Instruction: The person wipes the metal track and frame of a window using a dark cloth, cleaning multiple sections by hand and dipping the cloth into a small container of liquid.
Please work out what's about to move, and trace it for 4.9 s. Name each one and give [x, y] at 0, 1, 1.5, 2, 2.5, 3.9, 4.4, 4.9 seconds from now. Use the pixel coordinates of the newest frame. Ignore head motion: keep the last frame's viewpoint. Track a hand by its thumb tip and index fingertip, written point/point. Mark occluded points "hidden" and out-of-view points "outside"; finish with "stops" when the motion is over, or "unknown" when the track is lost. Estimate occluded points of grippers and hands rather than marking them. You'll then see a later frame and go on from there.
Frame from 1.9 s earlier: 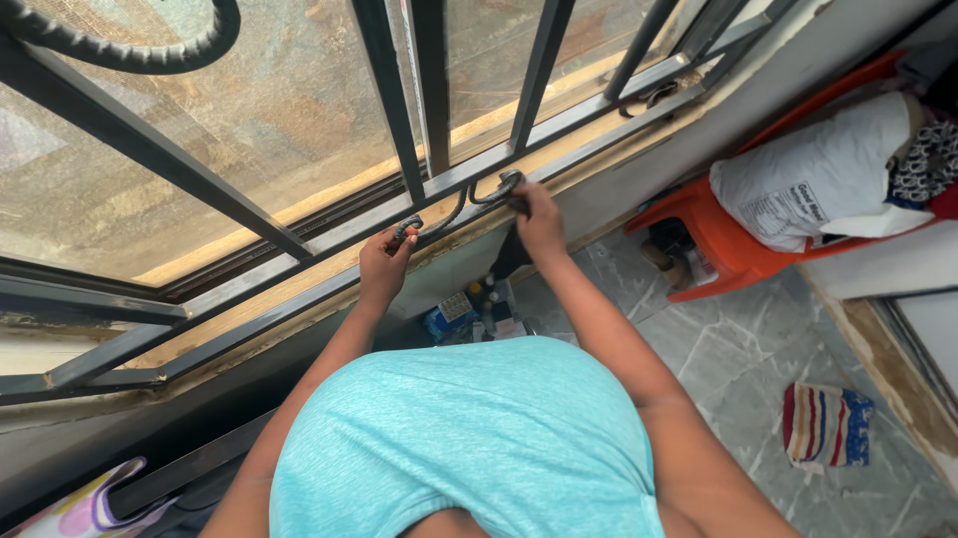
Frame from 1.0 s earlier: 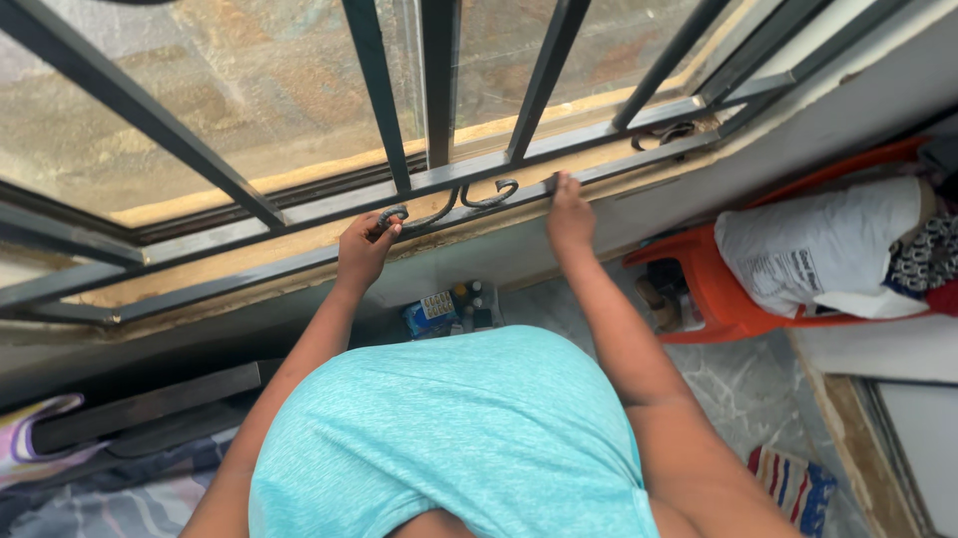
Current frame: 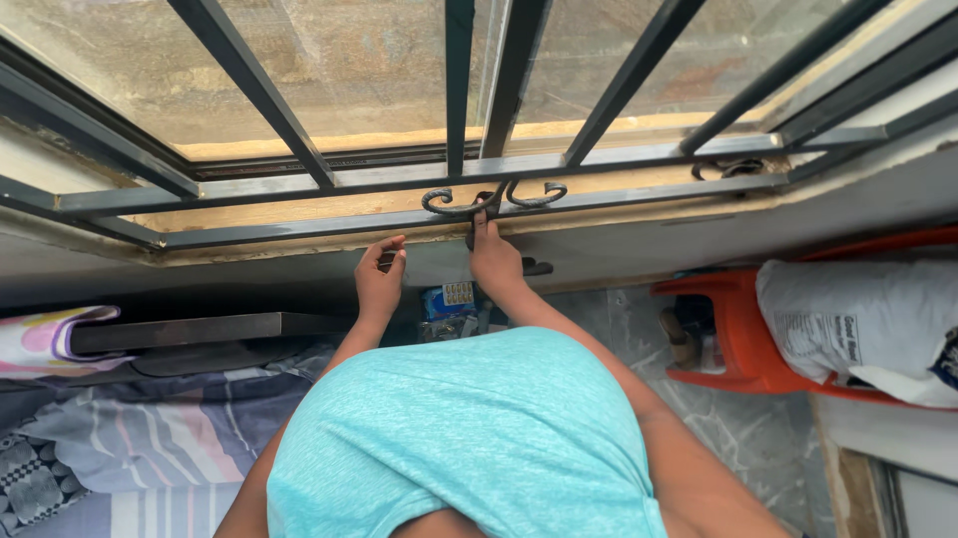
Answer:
dark cloth: [482, 217] [462, 246] [481, 227] [471, 233] [496, 225] [513, 225] [509, 236] [506, 224]
left hand: [404, 252]/[404, 239] [398, 179]/[404, 180] [466, 187]/[467, 181] [441, 178]/[441, 177] [468, 168]/[470, 172] [491, 181]/[498, 184] [414, 191]/[415, 192] [479, 191]/[480, 191]
right hand: [475, 253]/[482, 201] [476, 226]/[491, 212] [477, 230]/[493, 206] [465, 238]/[471, 214] [504, 245]/[505, 230] [520, 235]/[527, 218] [517, 232]/[522, 214] [511, 234]/[514, 212]

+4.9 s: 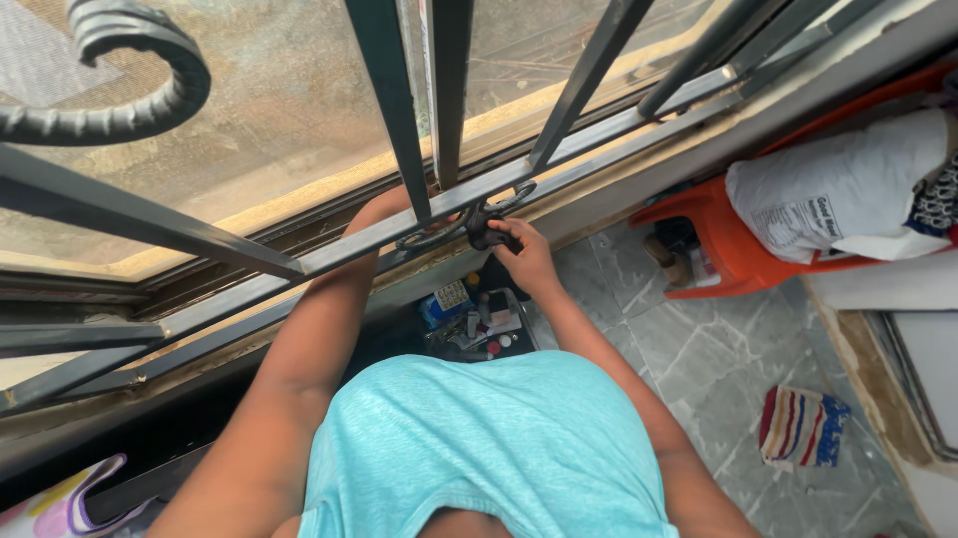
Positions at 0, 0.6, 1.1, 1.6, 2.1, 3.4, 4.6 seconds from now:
dark cloth: [488, 239] [488, 239] [500, 223] [555, 240] [599, 184] [465, 247] [607, 180]
left hand: [446, 209]/[447, 206] [465, 194]/[459, 188] [440, 196]/[441, 192] [437, 209]/[443, 204] [396, 265]/[396, 257] [397, 395]/[400, 385] [480, 308]/[482, 300]
right hand: [496, 248]/[492, 225] [498, 243]/[494, 221] [518, 227]/[510, 209] [575, 233]/[572, 217] [620, 190]/[640, 158] [463, 236]/[471, 232] [621, 166]/[647, 152]

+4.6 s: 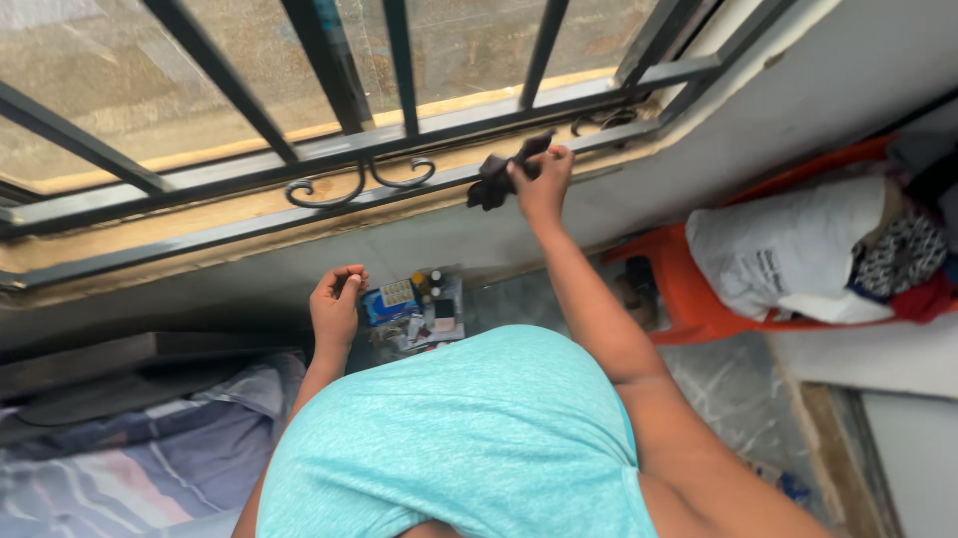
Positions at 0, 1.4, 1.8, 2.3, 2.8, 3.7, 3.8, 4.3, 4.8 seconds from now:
dark cloth: [501, 175] [559, 160] [621, 143] [615, 153] [626, 145] [616, 153] [603, 156] [520, 180] [446, 193]
left hand: [356, 277]/[361, 270] [468, 252]/[470, 245] [472, 248]/[475, 241] [465, 249]/[467, 242] [464, 257]/[466, 251] [430, 286]/[432, 279] [424, 288]/[427, 280] [389, 275]/[393, 267] [321, 298]/[324, 290]
right hand: [516, 163]/[539, 153] [566, 165]/[569, 143] [641, 118]/[644, 107] [639, 130]/[643, 114] [651, 128]/[660, 116] [646, 125]/[649, 120] [637, 124]/[635, 125] [539, 159]/[545, 147] [463, 182]/[469, 161]

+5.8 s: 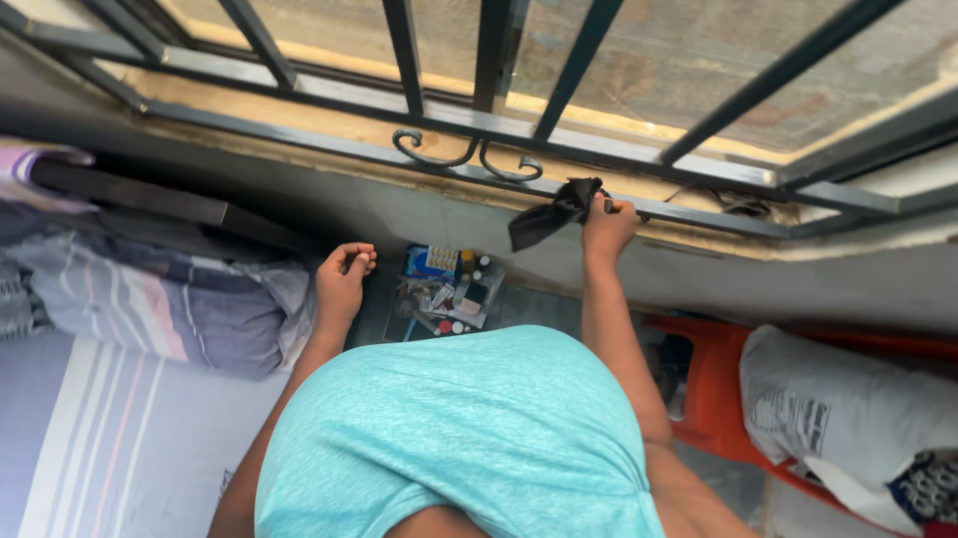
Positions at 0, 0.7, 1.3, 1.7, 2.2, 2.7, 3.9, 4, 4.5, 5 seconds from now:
dark cloth: [557, 211] [504, 199] [434, 183] [374, 168] [307, 143] [327, 151] [121, 109] [101, 103] [91, 99] [81, 102]
left hand: [366, 255]/[371, 249] [347, 229]/[354, 224] [236, 158]/[248, 156] [202, 148]/[213, 146] [202, 150]/[214, 147] [137, 157]/[151, 153] [131, 147]/[138, 129] [120, 145]/[127, 125] [108, 145]/[113, 123] [113, 146]/[112, 124]
right hand: [597, 195]/[605, 210] [537, 188]/[542, 201] [455, 179]/[461, 187] [389, 158]/[400, 159] [316, 157]/[324, 131] [341, 157]/[349, 131] [120, 114]/[132, 93] [88, 92]/[113, 68] [74, 92]/[94, 74] [71, 76]/[111, 46]

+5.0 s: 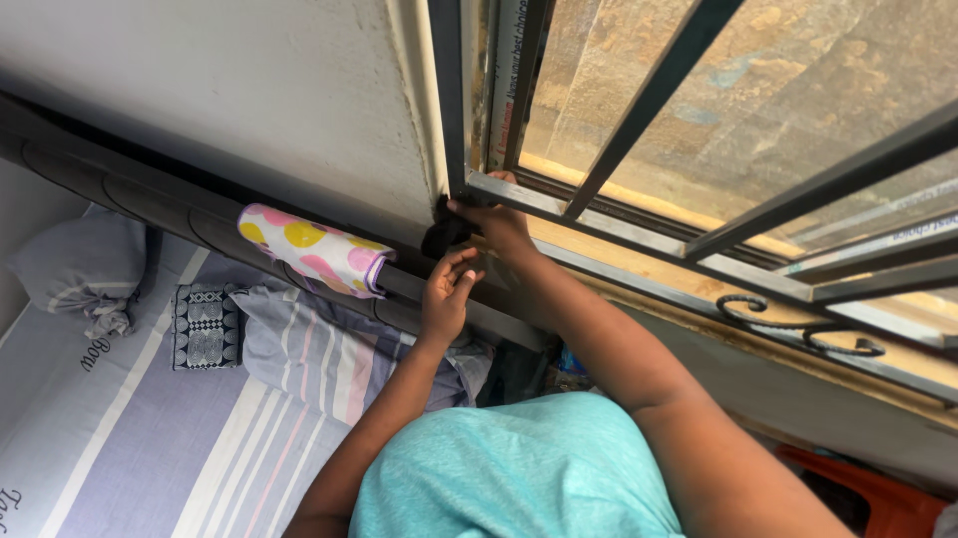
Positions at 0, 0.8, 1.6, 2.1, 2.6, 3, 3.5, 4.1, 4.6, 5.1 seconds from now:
dark cloth: [448, 229] [480, 242] [492, 259] [479, 261] [583, 291] [652, 313] [641, 311] [650, 337] [557, 290] [541, 272]
left hand: [472, 272]/[473, 252] [473, 273]/[476, 257] [475, 270]/[478, 258] [474, 272]/[479, 260] [475, 270]/[479, 261] [487, 268]/[494, 259] [561, 273]/[570, 267] [517, 267]/[525, 261] [509, 270]/[517, 265] [489, 266]/[497, 262]
right hand: [453, 208]/[485, 183] [487, 230]/[488, 218] [494, 253]/[490, 233] [483, 244]/[475, 212] [605, 276]/[598, 248] [673, 315]/[683, 275] [666, 298]/[672, 278] [628, 292]/[636, 278] [530, 267]/[531, 244] [525, 256]/[545, 245]

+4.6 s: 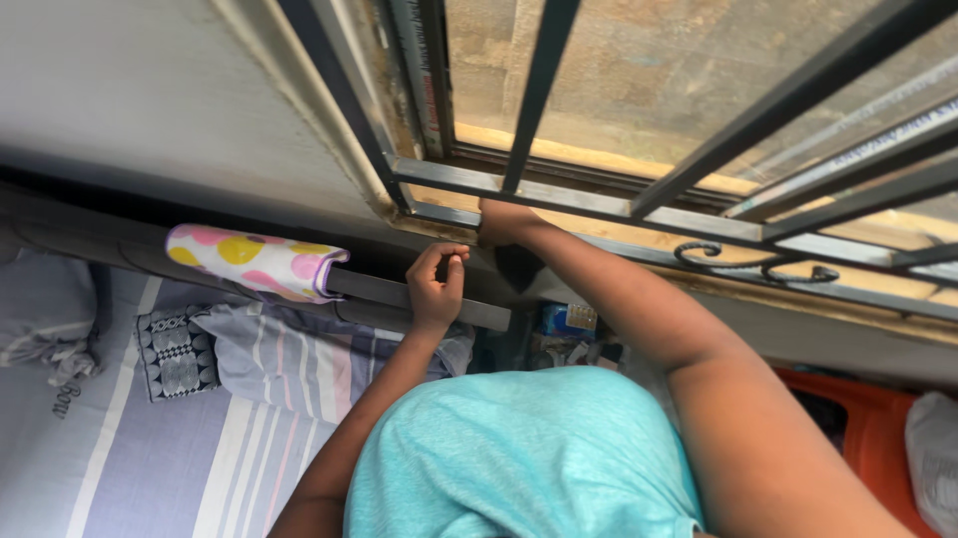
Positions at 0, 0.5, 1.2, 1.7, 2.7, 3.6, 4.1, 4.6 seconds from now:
dark cloth: [516, 265] [498, 248] [446, 239] [517, 261] [651, 328] [707, 370] [678, 339] [619, 340]
left hand: [455, 256]/[463, 249] [436, 254]/[443, 248] [439, 254]/[447, 248] [438, 252]/[446, 246] [565, 274]/[570, 268] [678, 327]/[681, 325] [602, 332]/[605, 330] [571, 276]/[574, 269]
right hand: [485, 246]/[485, 221] [479, 234]/[500, 219] [415, 228]/[412, 183] [505, 246]/[517, 221] [691, 324]/[703, 273] [717, 373]/[696, 365] [758, 331]/[728, 329] [695, 333]/[662, 326]

